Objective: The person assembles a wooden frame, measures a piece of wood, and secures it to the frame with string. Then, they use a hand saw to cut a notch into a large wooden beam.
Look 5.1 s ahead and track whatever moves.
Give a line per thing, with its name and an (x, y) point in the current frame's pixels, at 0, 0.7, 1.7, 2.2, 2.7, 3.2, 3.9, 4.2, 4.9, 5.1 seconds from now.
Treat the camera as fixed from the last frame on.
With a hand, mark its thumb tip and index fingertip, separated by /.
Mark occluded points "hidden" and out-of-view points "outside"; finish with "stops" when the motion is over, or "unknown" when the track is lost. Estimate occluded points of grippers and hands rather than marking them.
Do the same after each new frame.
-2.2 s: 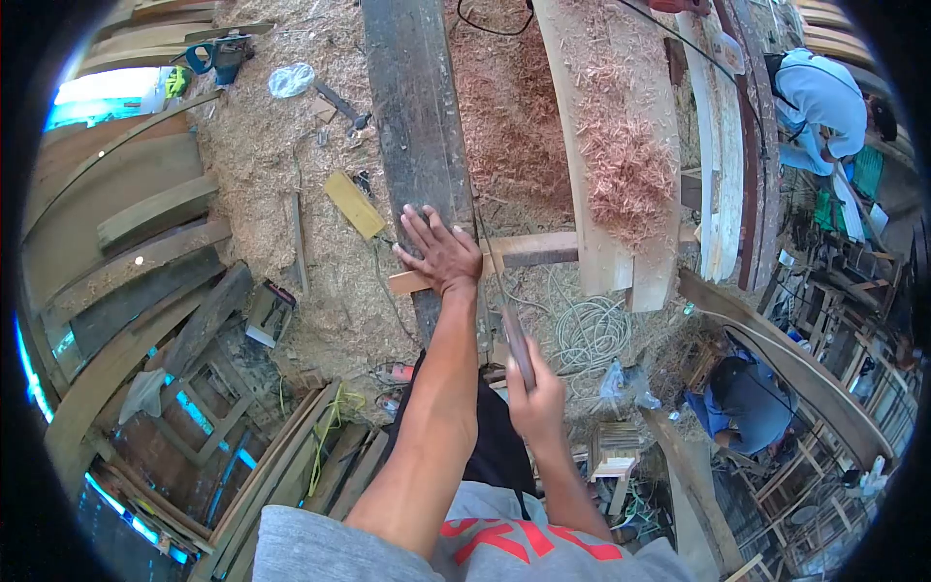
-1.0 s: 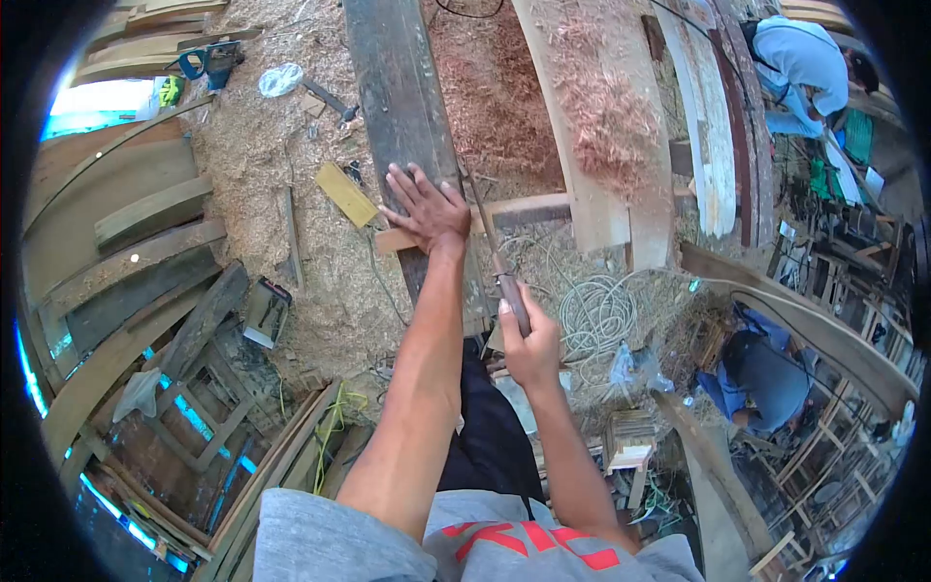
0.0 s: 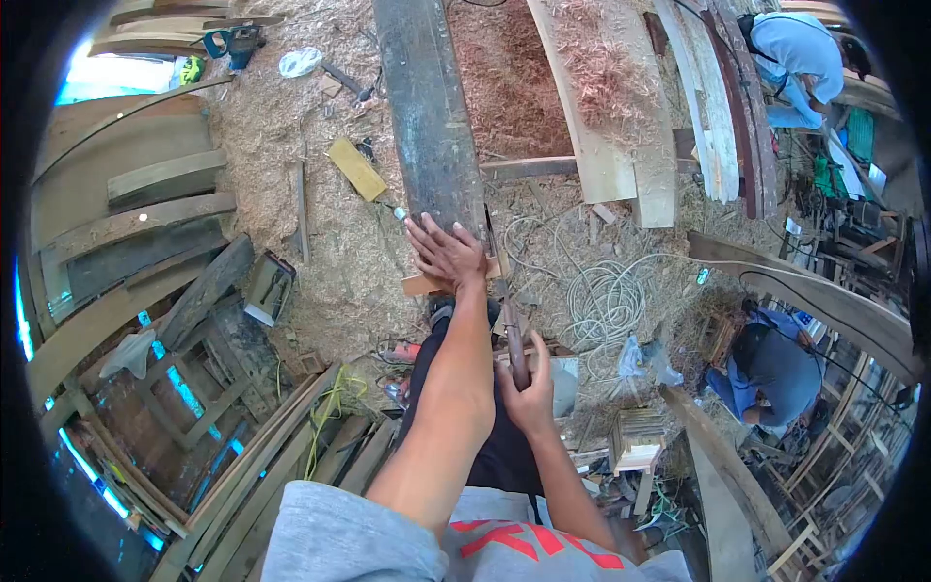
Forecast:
hand saw with wooden handle: (508, 308) (514, 306) (526, 298) (538, 315) (536, 312) (528, 287) (525, 276) (520, 265) (526, 275) (518, 263)
right hand: (509, 357)/(526, 342) (507, 355)/(516, 378) (528, 356)/(537, 376) (537, 378)/(545, 388) (537, 360)/(544, 374) (537, 342)/(540, 350) (531, 326)/(534, 331) (527, 319)/(530, 325) (535, 324)/(537, 335) (522, 304)/(525, 314)

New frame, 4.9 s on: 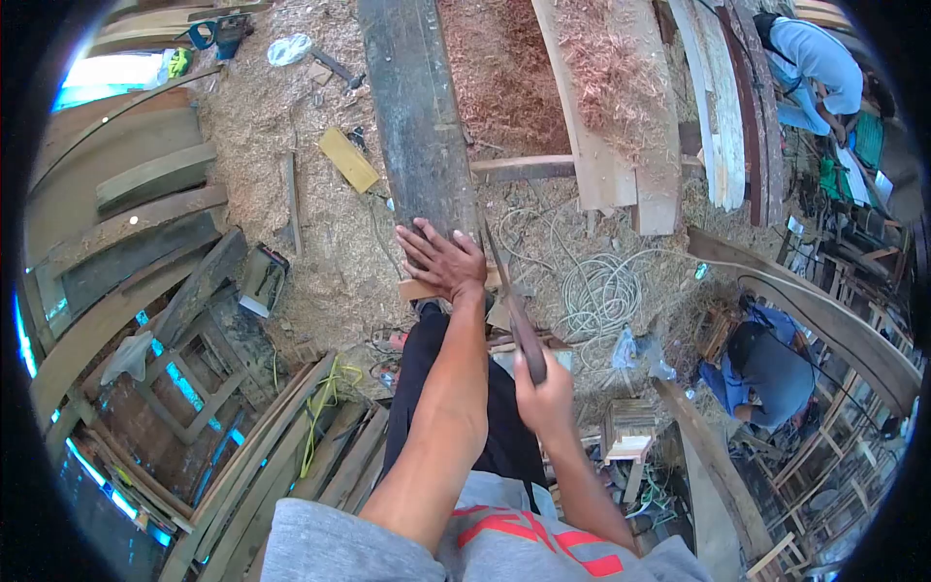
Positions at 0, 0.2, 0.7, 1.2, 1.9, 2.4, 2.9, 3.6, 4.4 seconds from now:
hand saw with wooden handle: (514, 298) (506, 283) (515, 311) (521, 320) (515, 303) (520, 318) (516, 305) (508, 294) (486, 243)
short light-brown wooden strip: (452, 282) (449, 284) (451, 285) (450, 284) (451, 283) (453, 282) (455, 284) (449, 287) (425, 221)
left hand: (455, 233)/(414, 219) (456, 237)/(413, 223) (455, 233)/(413, 219) (456, 235)/(414, 222) (455, 231)/(413, 216) (456, 233)/(414, 219) (456, 236)/(416, 221) (462, 241)/(423, 220) (448, 170)/(414, 149)
right hand: (521, 350)/(524, 359) (509, 326)/(512, 335) (519, 369)/(523, 366) (528, 386)/(530, 391) (519, 365)/(524, 375) (527, 385)/(532, 394) (522, 359)/(526, 368) (511, 340)/(510, 356) (487, 289)/(487, 306)

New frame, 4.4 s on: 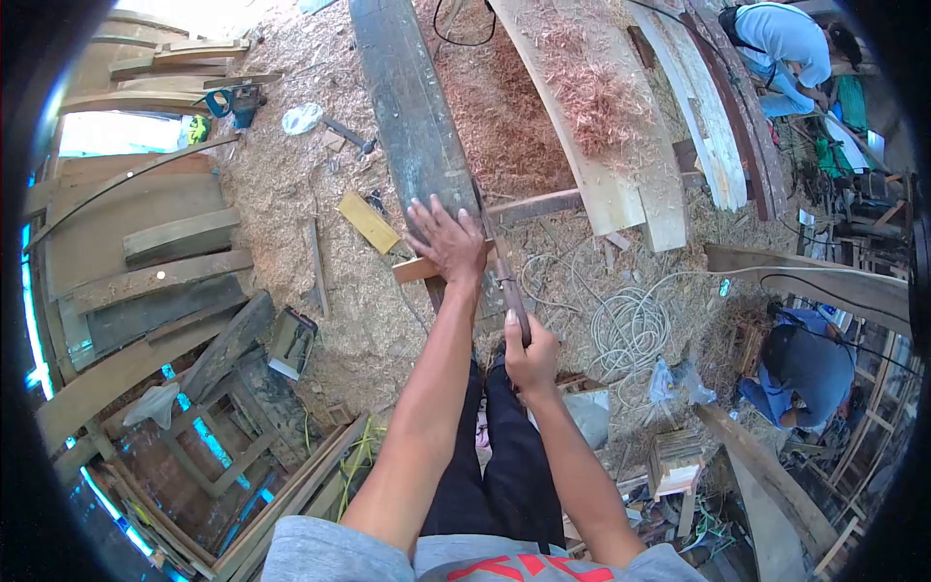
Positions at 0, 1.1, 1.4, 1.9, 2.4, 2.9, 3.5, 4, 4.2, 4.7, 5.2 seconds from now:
hand saw with wooden handle: (505, 272) (514, 308) (520, 299) (530, 334) (531, 357) (534, 337) (547, 350) (687, 340) (751, 294) (749, 189) (747, 173)
short light-brown wooden strip: (445, 262) (448, 249) (449, 240) (459, 275) (464, 294) (473, 296) (472, 299) (604, 258) (666, 216) (664, 161) (665, 155)
left hand: (462, 211)/(428, 195) (455, 202)/(424, 185) (458, 195)/(428, 176) (457, 230)/(425, 213) (466, 250)/(427, 231) (469, 254)/(429, 235) (468, 254)/(429, 237) (624, 224)/(604, 186) (684, 182)/(661, 148) (658, 123)/(635, 104) (654, 126)/(633, 102)
right hand: (510, 316)/(512, 335) (523, 362)/(524, 387) (536, 354)/(533, 379) (534, 392)/(532, 415) (540, 415)/(535, 438) (547, 396)/(548, 420) (556, 399)/(556, 420) (685, 411)/(667, 431) (754, 351)/(736, 376) (765, 218)/(759, 241) (770, 200)/(769, 220)

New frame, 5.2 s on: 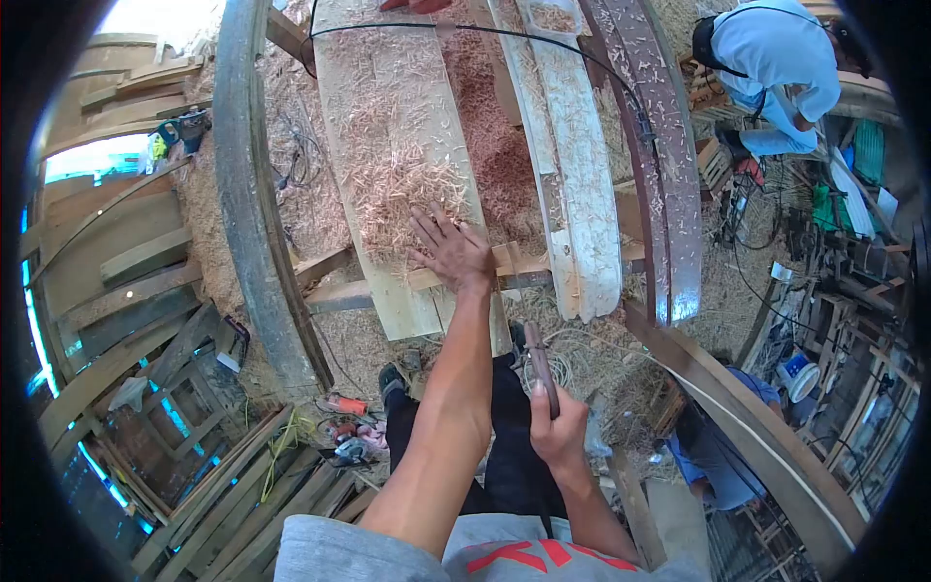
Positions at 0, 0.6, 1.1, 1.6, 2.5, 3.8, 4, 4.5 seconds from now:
hand saw with wooden handle: (529, 330) (528, 322) (525, 302) (517, 277) (515, 281) (527, 303) (522, 289) (511, 266)
right hand: (536, 384)/(539, 399) (533, 376)/(537, 396) (532, 353)/(533, 376) (528, 329)/(530, 353) (516, 321)/(517, 341) (539, 348)/(537, 371) (530, 338)/(529, 366) (518, 312)/(521, 338)

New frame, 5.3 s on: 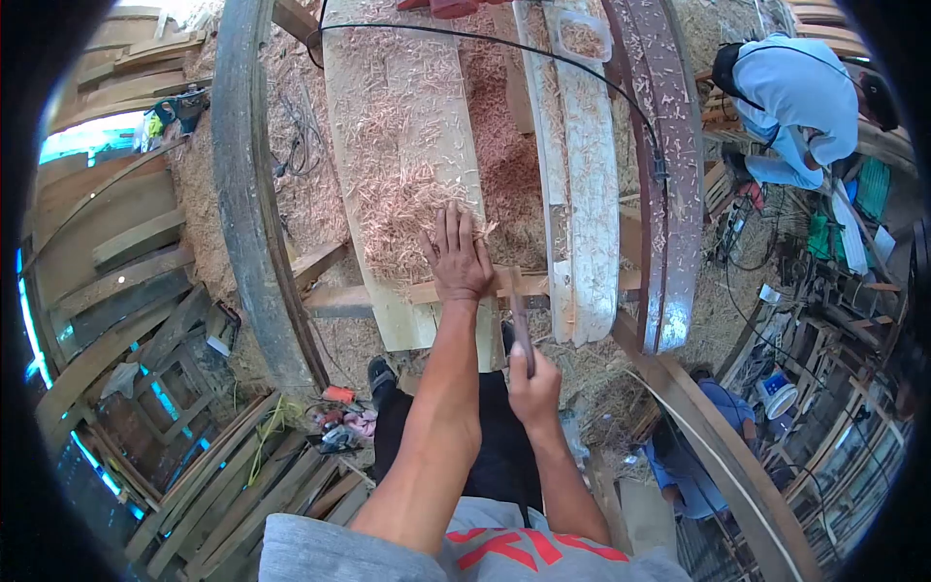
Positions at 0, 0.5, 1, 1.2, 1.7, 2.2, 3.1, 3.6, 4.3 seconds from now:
hand saw with wooden handle: (516, 301) (526, 335) (515, 296) (511, 298) (510, 302) (517, 322) (515, 345) (516, 341) (518, 367)
right hand: (516, 352)/(516, 376) (533, 386)/(532, 406) (519, 340)/(515, 361) (511, 345)/(509, 363) (514, 353)/(512, 367) (526, 383)/(524, 406) (518, 399)/(516, 418) (518, 394)/(520, 411) (516, 417)/(512, 428)

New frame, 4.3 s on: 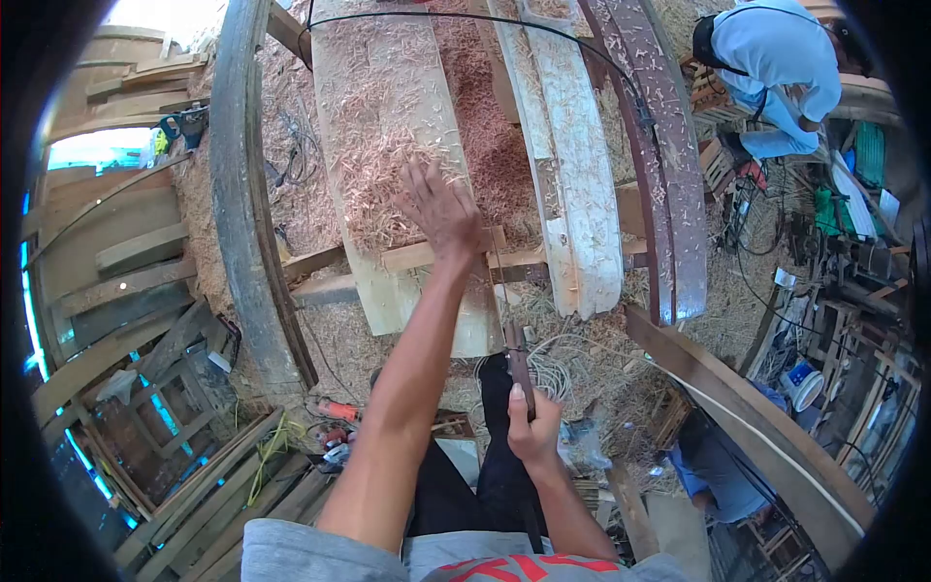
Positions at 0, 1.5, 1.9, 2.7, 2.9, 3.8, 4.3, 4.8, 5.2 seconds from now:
hand saw with wooden handle: (512, 329) (503, 330) (502, 305) (498, 289) (492, 238) (499, 254) (493, 228) (483, 213) (482, 227)
short light-brown wooden strip: (444, 249) (442, 258) (444, 256) (441, 254) (437, 214) (432, 197) (431, 198) stops
left hand: (458, 185)/(435, 161) (449, 204)/(425, 187) (451, 206)/(425, 189) (452, 197)/(425, 181) (446, 163)/(420, 149) (421, 153)/(391, 145) (422, 154)/(391, 146) (428, 156)/(398, 146) (431, 154)/(402, 139)
right hand: (513, 389)/(511, 406) (508, 392)/(501, 405) (505, 362)/(499, 374) (502, 334)/(497, 360) (497, 290)/(496, 319) (510, 310)/(506, 336) (502, 272)/(503, 317) (497, 266)/(490, 307) (489, 274)/(489, 307)

